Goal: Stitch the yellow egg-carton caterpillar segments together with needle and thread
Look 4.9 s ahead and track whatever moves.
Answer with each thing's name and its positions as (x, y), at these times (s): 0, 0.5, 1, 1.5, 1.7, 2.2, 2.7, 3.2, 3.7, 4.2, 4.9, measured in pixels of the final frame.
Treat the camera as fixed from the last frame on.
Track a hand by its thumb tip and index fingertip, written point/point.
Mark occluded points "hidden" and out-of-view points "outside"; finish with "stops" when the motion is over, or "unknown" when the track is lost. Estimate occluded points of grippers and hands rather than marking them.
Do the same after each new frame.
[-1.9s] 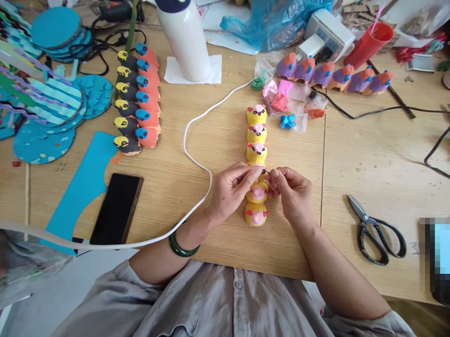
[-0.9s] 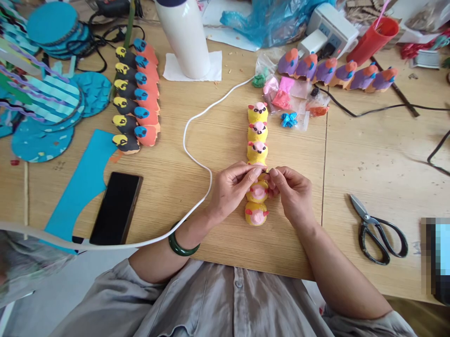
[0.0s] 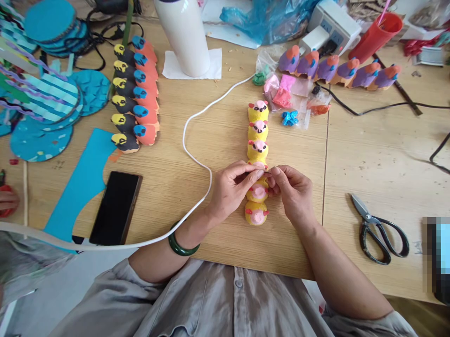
right hand: (271, 166)/(268, 182) (271, 166)/(268, 179) (268, 168)/(265, 181) (269, 167)/(265, 185) (267, 168)/(265, 190) (266, 177)/(260, 166) (271, 171)/(266, 171) (268, 171)/(264, 190) (267, 172)/(267, 195) (267, 171)/(266, 184) (266, 171)/(264, 187)

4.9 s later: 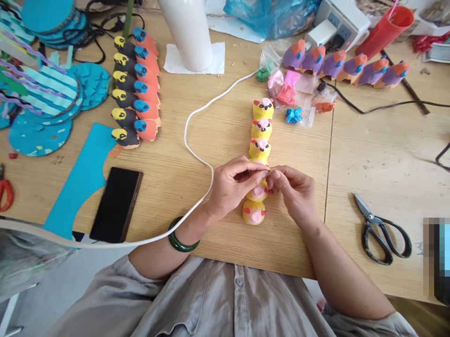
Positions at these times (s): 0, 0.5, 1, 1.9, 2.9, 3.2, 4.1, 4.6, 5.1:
thin black thread-like strand: (270, 171) (284, 165) (283, 166) (283, 164) (280, 164) (274, 171) (280, 166) (279, 168) (275, 172)
left hand: (269, 173)/(270, 172) (261, 163)/(267, 160) (259, 162)/(266, 159) (260, 162)/(266, 161) (261, 163)/(266, 161) (272, 176)/(275, 170) (263, 166)/(269, 165) (262, 165)/(268, 166) (273, 178)/(276, 171)
right hand: (270, 169)/(267, 186) (282, 160)/(275, 177) (281, 161)/(275, 175) (282, 160)/(277, 177) (278, 161)/(275, 179) (276, 165)/(271, 187) (282, 162)/(278, 175) (278, 163)/(277, 174) (275, 165)/(273, 184)

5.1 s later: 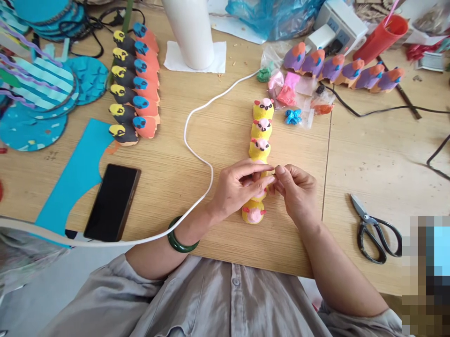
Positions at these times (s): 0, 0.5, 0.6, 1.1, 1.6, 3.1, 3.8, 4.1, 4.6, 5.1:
left hand: (273, 177)/(276, 170) (266, 169)/(269, 169) (265, 169)/(268, 169) (269, 171)/(271, 168) (268, 171)/(270, 169) (268, 170)/(268, 171) (267, 170)/(271, 174) (266, 174)/(271, 172) (266, 173)/(271, 172) (268, 169)/(269, 174)
right hand: (276, 165)/(273, 184) (277, 167)/(276, 167) (272, 171)/(274, 169) (272, 168)/(275, 171) (269, 169)/(271, 173) (270, 172)/(271, 170) (272, 169)/(273, 171) (272, 170)/(273, 171) (272, 171)/(271, 171) (271, 172)/(267, 173)

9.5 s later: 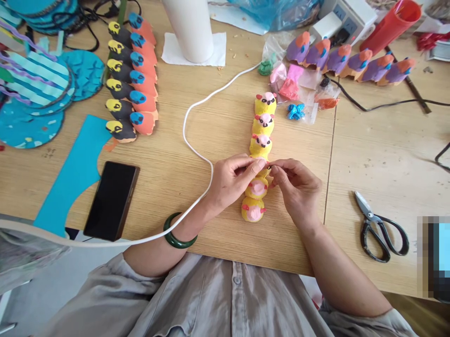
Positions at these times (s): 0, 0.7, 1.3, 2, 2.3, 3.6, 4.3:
thin black thread-like strand: (269, 166) (267, 165) (277, 161) (271, 171) (271, 170) (261, 172) (260, 171)
left hand: (268, 162)/(267, 172) (268, 165)/(268, 169) (263, 162)/(258, 169) (267, 166)/(264, 174) (265, 167)/(262, 172) (258, 172)/(259, 174) (258, 170)/(259, 174)
right hand: (270, 166)/(268, 167) (272, 170)/(262, 165) (280, 158)/(272, 160) (264, 170)/(265, 173) (270, 166)/(270, 170) (261, 171)/(261, 172) (262, 170)/(261, 174)

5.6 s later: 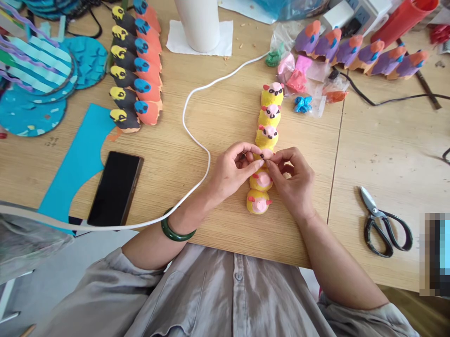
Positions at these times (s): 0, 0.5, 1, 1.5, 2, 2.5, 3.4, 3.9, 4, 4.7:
left hand: (261, 161)/(260, 156) (260, 162)/(258, 155) (264, 162)/(258, 154) (259, 159)/(257, 154) (263, 160)/(258, 154) (259, 163)/(257, 152) (261, 168)/(275, 138) (271, 165)/(275, 157) (276, 166)/(273, 166) (274, 164)/(266, 171)
right hand: (267, 160)/(272, 164) (275, 156)/(277, 153) (273, 160)/(271, 154) (274, 160)/(271, 153) (274, 161)/(271, 153) (276, 159)/(273, 152) (270, 164)/(270, 156) (277, 165)/(272, 165) (276, 164)/(271, 166) (270, 168)/(268, 167)

